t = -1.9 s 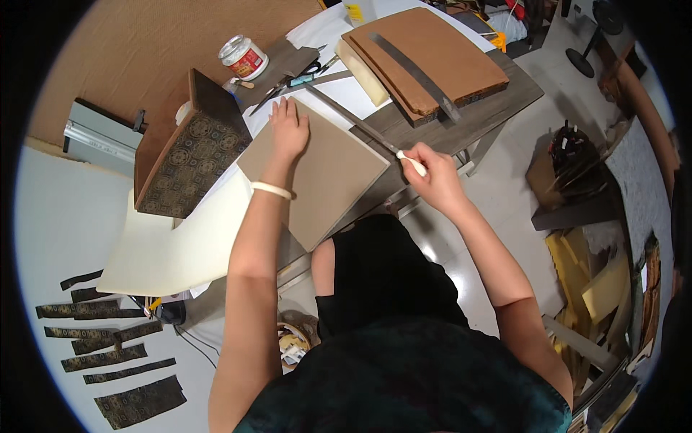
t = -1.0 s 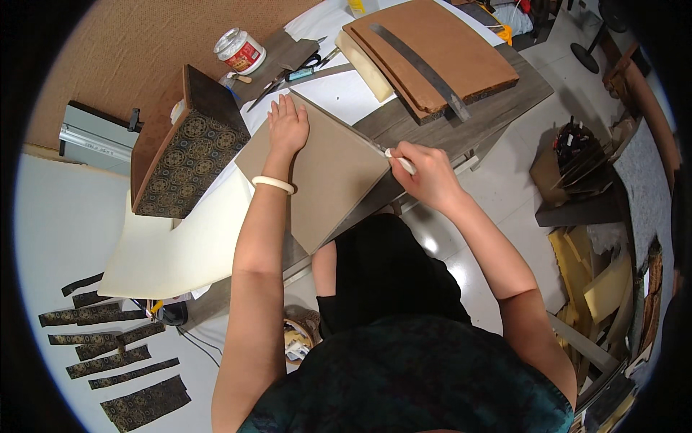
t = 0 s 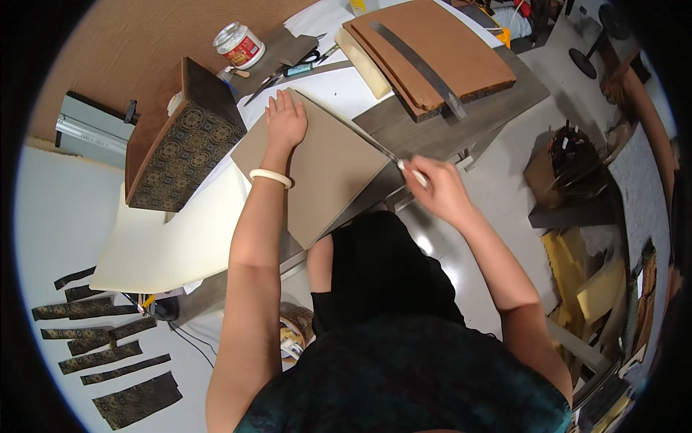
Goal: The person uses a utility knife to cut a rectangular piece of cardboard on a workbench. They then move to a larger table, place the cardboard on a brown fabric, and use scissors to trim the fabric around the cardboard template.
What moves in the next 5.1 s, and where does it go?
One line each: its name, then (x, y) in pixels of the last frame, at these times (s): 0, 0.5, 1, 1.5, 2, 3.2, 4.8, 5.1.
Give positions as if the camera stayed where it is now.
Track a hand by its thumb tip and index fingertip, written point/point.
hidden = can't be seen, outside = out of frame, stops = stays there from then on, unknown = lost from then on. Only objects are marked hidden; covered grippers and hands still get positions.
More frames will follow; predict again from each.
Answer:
long knife with white handle: (368, 137) (397, 99) (425, 104) (365, 131) (317, 171) stops
rectangular cardboard with white foam backing: (314, 168) (305, 165) (305, 165) (305, 165) (305, 165) (318, 187) (312, 198) (320, 212)
thin white foam strip: (337, 115) (337, 115) (196, 61) (270, 337) (266, 344) (239, 408) hidden hidden
left hand: (300, 102)/(283, 90) (308, 99)/(301, 80) (210, 75)/(208, 72) (284, 354)/(288, 353) (269, 322)/(262, 324) (229, 297)/(198, 284) (209, 265)/(221, 262) (232, 285)/(231, 251)
right hand: (407, 172)/(410, 170) (440, 163)/(445, 162) (462, 175)/(466, 174) (424, 137)/(426, 124) (348, 200)/(335, 168) (433, 189)/(415, 157) (392, 156)/(388, 155) (391, 232)/(397, 148)

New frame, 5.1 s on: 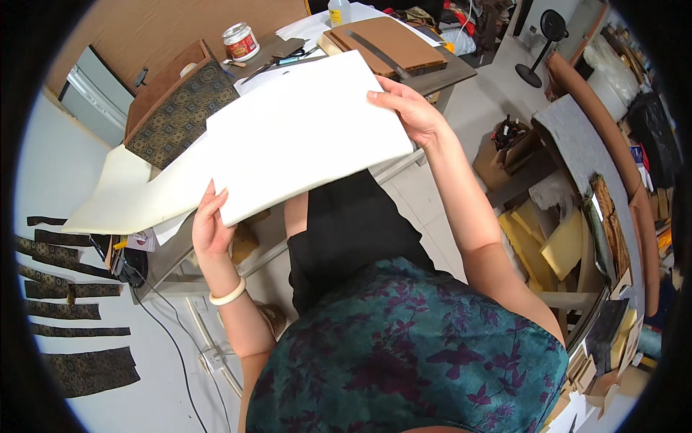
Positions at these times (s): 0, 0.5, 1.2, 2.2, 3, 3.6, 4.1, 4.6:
rectangular cardboard with white foam backing: (306, 135) (314, 138) (385, 64) (602, 137) (604, 153) stops
roll of brown fabric: (622, 157) (622, 157) (622, 157) (622, 157) (630, 171) (641, 179) (634, 194) (623, 196)
left hand: (223, 191)/(225, 168) (245, 211)/(238, 182) (312, 62)/(303, 47) (561, 77)/(569, 72) (613, 127)/(614, 120) (610, 136)/(609, 130) (578, 91)/(577, 87) (572, 101)/(563, 99)
right hand: (365, 99)/(364, 78) (451, 115)/(446, 113) (421, 70)/(415, 59) (630, 183)/(626, 183) (625, 206)/(626, 217) (649, 223)/(653, 215) (651, 229)/(651, 233) (642, 246)/(642, 254)

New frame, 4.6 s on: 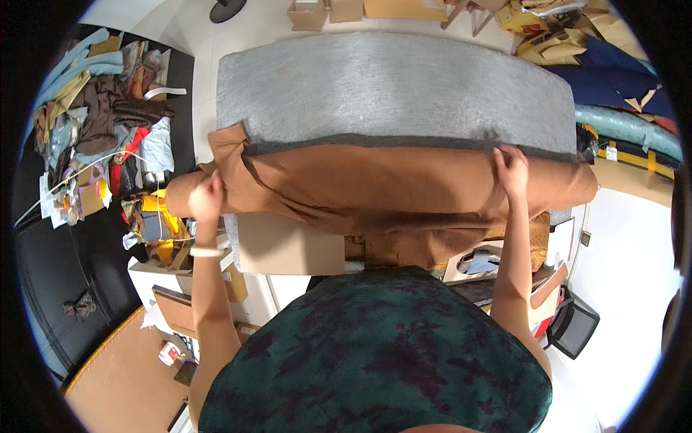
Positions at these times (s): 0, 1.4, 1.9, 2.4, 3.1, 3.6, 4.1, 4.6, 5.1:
rectangular cardboard with white foam backing: (292, 245) (292, 245) (292, 245) (292, 245) (292, 245) (292, 245) (292, 245) (292, 245) (365, 175)
roll of brown fabric: (378, 186) (380, 114) (367, 121) (394, 138) (417, 122) (412, 111) (407, 127) (395, 94) (395, 94)
left hand: (224, 174)/(221, 182) (161, 151)/(170, 136) (208, 106)/(194, 110) (162, 166)/(169, 159) (411, 186)/(410, 179) (411, 233)/(413, 217) (391, 225)/(385, 219) (240, 231)/(233, 233) (293, 231)/(293, 224)
right hand: (492, 150)/(501, 145) (528, 88)/(531, 112) (503, 155)/(515, 172) (500, 211)/(503, 205) (466, 231)/(466, 226) (545, 178)/(541, 168) (517, 218)/(522, 225) (370, 234)/(373, 221) (438, 201)/(452, 177)

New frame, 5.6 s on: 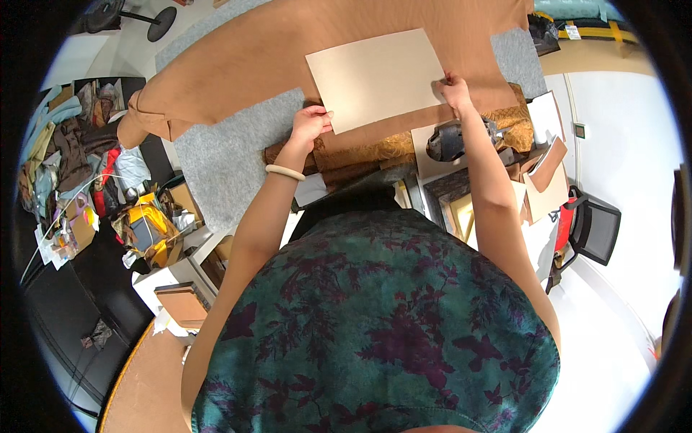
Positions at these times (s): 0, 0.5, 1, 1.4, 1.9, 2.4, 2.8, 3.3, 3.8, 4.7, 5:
large black scissors: hidden hidden hidden hidden (208, 346) (208, 346) (208, 346) (209, 335) (218, 352) (319, 247) (496, 163)
left hand: (332, 113)/(330, 111) (334, 118)/(332, 114) (334, 117)/(332, 113) (271, 148)/(271, 146) (263, 263)/(265, 263) (242, 325)/(247, 323) (221, 345)/(219, 344) (218, 337)/(217, 341) (230, 358)/(231, 358) (282, 248)/(280, 234) (409, 135)/(413, 136)
right hand: (433, 84)/(434, 74) (434, 86)/(435, 76) (455, 83)/(453, 82) (472, 70)/(472, 71) (345, 103)/(353, 109) (231, 271)/(229, 269) (223, 279)/(222, 276) (232, 307)/(229, 302) (229, 321)/(225, 317) (342, 268)/(345, 252) (495, 184)/(489, 190)

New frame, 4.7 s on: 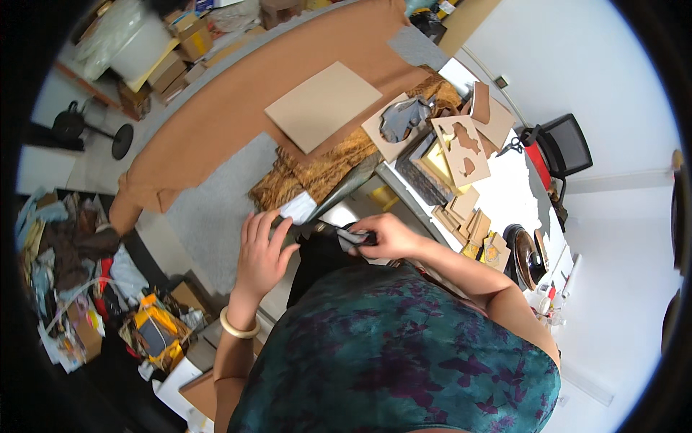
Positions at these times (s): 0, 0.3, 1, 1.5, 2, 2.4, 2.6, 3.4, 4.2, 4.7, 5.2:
roll of brown fabric: (254, 92) (254, 92) (274, 85) (275, 88) (276, 88) (276, 88) (276, 88) (278, 85) stops
large black scissors: (328, 229) (428, 101) (431, 95) (421, 95) (418, 94) (417, 95) (416, 97) (405, 92) (394, 87) (390, 85) (386, 82)
left hand: (293, 243)/(288, 225) (360, 124)/(363, 125) (385, 106)/(390, 110) (393, 108)/(395, 111) (395, 107)/(395, 110) (394, 107)/(395, 109) (394, 107)/(394, 109) (395, 104)/(396, 108) (394, 110)/(395, 111) stops
right hand: (359, 249)/(354, 235) (440, 121)/(440, 131) (443, 106)/(451, 120) (438, 109)/(439, 121) (432, 109)/(435, 121) (433, 113)/(436, 122) (434, 116)/(435, 124) (420, 110)/(422, 119) (406, 104)/(412, 113) (402, 100)/(404, 108) (398, 96)/(402, 106)

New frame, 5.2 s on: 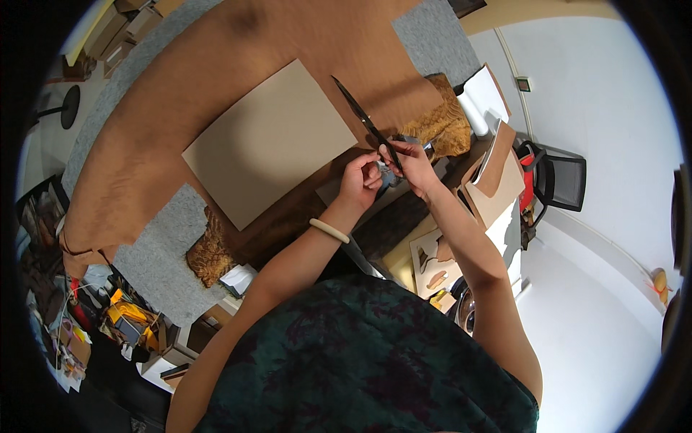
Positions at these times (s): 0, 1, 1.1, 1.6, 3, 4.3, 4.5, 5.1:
roll of brown fabric: (209, 84) (212, 79) (211, 79) (211, 81) (222, 73) stops
large black scissors: (369, 123) (345, 90) (344, 90) (338, 81) (352, 24) (347, 25) (340, 27) (332, 34)
left hand: (373, 153)/(378, 158) (372, 155)/(375, 158) (372, 155)/(375, 158) (372, 155)/(375, 159) (315, 152)/(298, 124) (315, 154)/(297, 125) unknown
right hand: (382, 141)/(384, 156) (356, 108)/(354, 117) (355, 107)/(352, 115) (350, 99)/(350, 111) (383, 31)/(372, 19) (379, 32)/(369, 22) (371, 37)/(361, 25) (369, 36)/(353, 28)

